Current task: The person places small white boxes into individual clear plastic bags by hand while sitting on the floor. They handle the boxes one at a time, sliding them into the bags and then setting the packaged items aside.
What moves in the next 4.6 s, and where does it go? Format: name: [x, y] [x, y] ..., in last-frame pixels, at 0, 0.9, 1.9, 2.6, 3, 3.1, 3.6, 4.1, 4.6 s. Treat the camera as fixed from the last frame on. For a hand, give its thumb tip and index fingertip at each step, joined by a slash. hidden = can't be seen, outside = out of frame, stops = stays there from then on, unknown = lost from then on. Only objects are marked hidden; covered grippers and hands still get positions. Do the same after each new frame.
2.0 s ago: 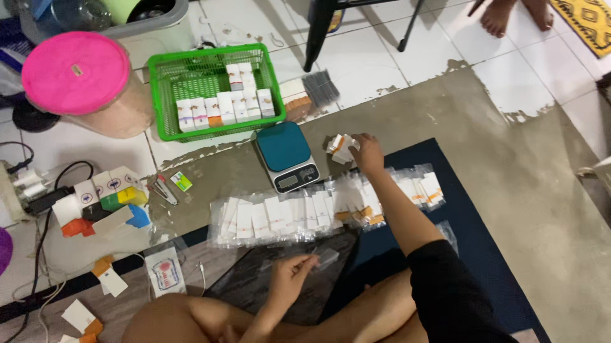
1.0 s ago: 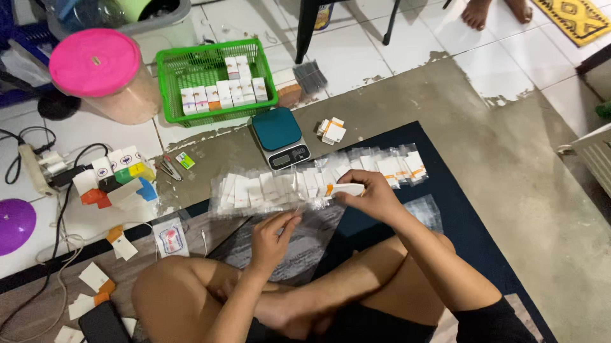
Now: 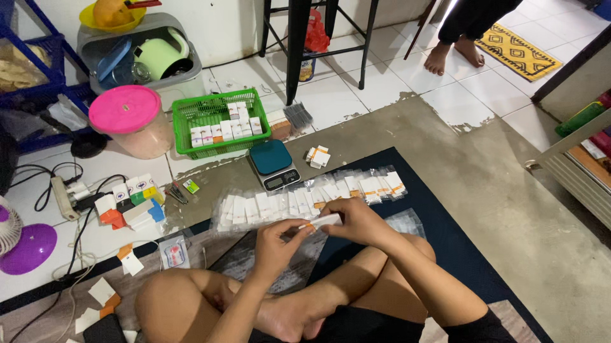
white box with orange stripe: [323, 222] [310, 230] [310, 225] [314, 237] [316, 235] [317, 234] [322, 243] [326, 245] [320, 222]
small clear plastic bag: [313, 226] [310, 227] [311, 223] [314, 235] [316, 233] [317, 232] [322, 241] [326, 243] [321, 221]
left hand: [309, 226]/[308, 221] [307, 218]/[307, 217] [299, 218]/[303, 212] [304, 223]/[310, 223] [304, 223]/[311, 224] [304, 223]/[311, 225] [313, 230]/[316, 231] [317, 231]/[320, 233] [305, 221]/[306, 221]
right hand: [322, 228]/[321, 218] [320, 217]/[321, 214] [327, 220]/[327, 214] [324, 231]/[314, 225] [327, 231]/[318, 225] [327, 231]/[316, 223] [331, 232]/[322, 233] [333, 232]/[325, 232] [343, 222]/[344, 193]

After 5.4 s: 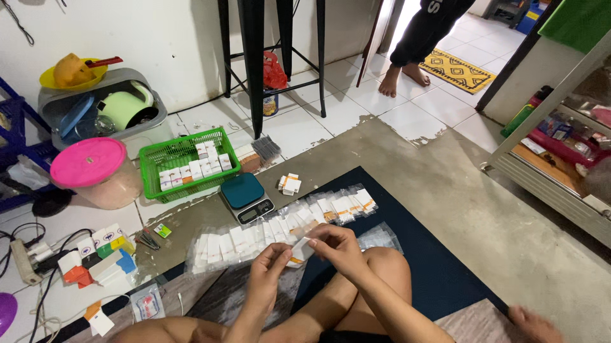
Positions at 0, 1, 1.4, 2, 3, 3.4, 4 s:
white box with orange stripe: [301, 252] [305, 244] [352, 234] [379, 204] [365, 200] stops
small clear plastic bag: [301, 251] [305, 243] [350, 234] [378, 203] [365, 199] stops
small clear plastic bag: hidden hidden hidden hidden [404, 252] [395, 228] [299, 279]
left hand: [289, 251]/[290, 251] [292, 253]/[293, 253] [326, 293]/[322, 276] [337, 319]/[324, 287] [338, 326]/[326, 290] [325, 307]/[318, 285] [289, 287]/[293, 282]
right hand: [309, 241]/[308, 241] [307, 246]/[304, 238] [358, 234]/[358, 230] [382, 202]/[384, 198] [415, 257]/[416, 255] [401, 239]/[402, 230] [311, 278]/[310, 259]

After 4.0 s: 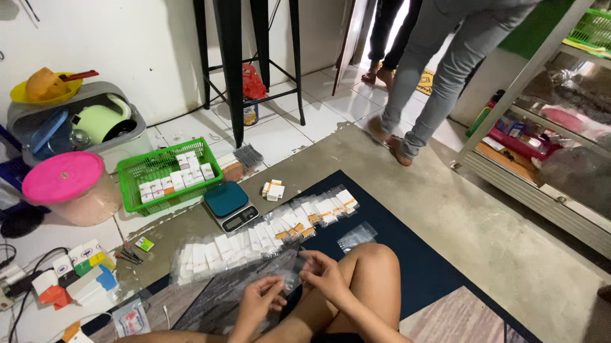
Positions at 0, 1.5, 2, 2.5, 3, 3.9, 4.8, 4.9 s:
white box with orange stripe: hidden hidden hidden hidden [274, 189] [269, 187] [282, 233] [281, 235]
small clear plastic bag: [289, 273] [274, 274] [268, 272] [257, 265] [259, 257] [257, 253] [251, 241] [251, 243]
left hand: [280, 283]/[284, 278] [256, 278]/[260, 281] [270, 284]/[260, 265] [252, 264]/[253, 264] [256, 256]/[258, 259] [249, 256]/[252, 258] [243, 247]/[242, 244] [242, 247]/[242, 243]
right hand: [301, 271]/[299, 253] [292, 257]/[292, 263] [278, 267]/[283, 270] [287, 209]/[286, 208] [270, 194]/[281, 193] [265, 191]/[272, 192] [283, 242]/[284, 235] [284, 243]/[286, 236]

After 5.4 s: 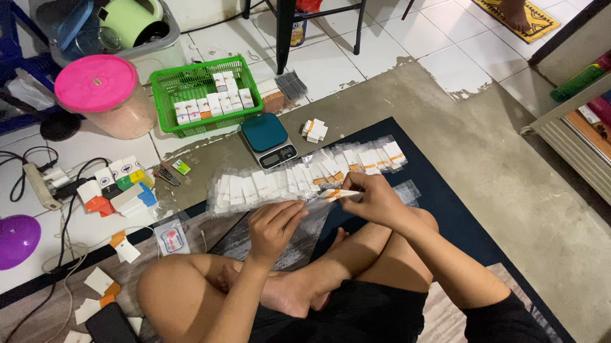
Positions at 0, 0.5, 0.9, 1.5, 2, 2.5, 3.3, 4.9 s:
white box with orange stripe: [340, 194] [337, 202] [328, 206] [318, 210] [319, 210] [327, 208] [328, 212] [395, 154]
small clear plastic bag: [314, 201] [319, 205] [322, 209] [318, 208] [320, 207] [327, 206] [328, 210] [395, 153]
left hand: [306, 209]/[305, 203] [310, 207]/[308, 205] [318, 213]/[314, 208] [314, 198]/[312, 195] [320, 196]/[313, 180] [323, 209]/[321, 195] [320, 206]/[321, 202] unknown
right hand: [343, 201]/[345, 195] [347, 207]/[346, 203] [341, 206]/[337, 202] [334, 193]/[330, 191] [335, 202]/[333, 194] [342, 211]/[333, 192] [343, 203]/[331, 195] [404, 185]/[418, 179]

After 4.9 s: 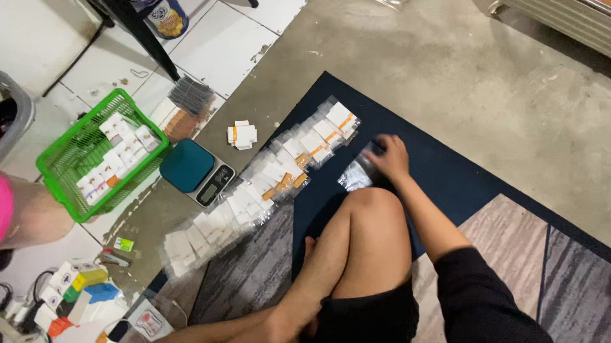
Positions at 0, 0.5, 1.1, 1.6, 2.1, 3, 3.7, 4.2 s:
white box with orange stripe: hidden hidden hidden hidden hidden [234, 150] [237, 265] [241, 265]
small clear plastic bag: [368, 158] [395, 167] [302, 249] [268, 262] [242, 243] [235, 244] [221, 292] [237, 280]
right hand: [364, 155]/[377, 140] [401, 164]/[405, 160] [312, 233]/[312, 225] [275, 256]/[274, 253] [251, 162]/[249, 156] [236, 155]/[237, 149] [233, 277]/[229, 265] [247, 264]/[241, 254]

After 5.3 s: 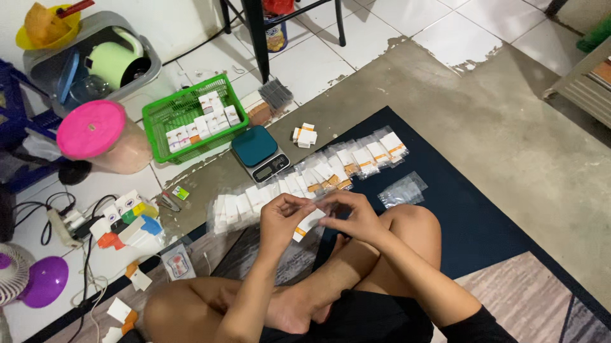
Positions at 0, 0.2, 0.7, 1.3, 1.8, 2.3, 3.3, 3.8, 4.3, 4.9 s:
white box with orange stripe: [308, 224] [315, 217] [329, 215] [348, 217] [358, 207] [357, 205] [390, 145] stops
small clear plastic bag: [309, 221] [316, 212] [329, 213] [346, 213] [357, 204] [357, 204] [389, 144] stops
small clear plastic bag: hidden hidden hidden hidden hidden hidden hidden [427, 209] [332, 232] [291, 234]
left hand: [316, 207]/[308, 202] [318, 205]/[313, 195] [328, 213]/[327, 208] [342, 202]/[344, 201] [347, 180]/[349, 182] [359, 190]/[358, 190] [389, 236]/[383, 216] [380, 238]/[378, 218] [337, 226]/[334, 221] [284, 233]/[288, 228]
right hand: [316, 219]/[317, 205] [330, 201]/[331, 185] [334, 203]/[334, 200] [352, 206]/[352, 202] [365, 194]/[366, 186] [370, 192]/[368, 184] [405, 163]/[410, 154] [442, 210]/[446, 209] [335, 223]/[337, 220] [291, 224]/[293, 225]

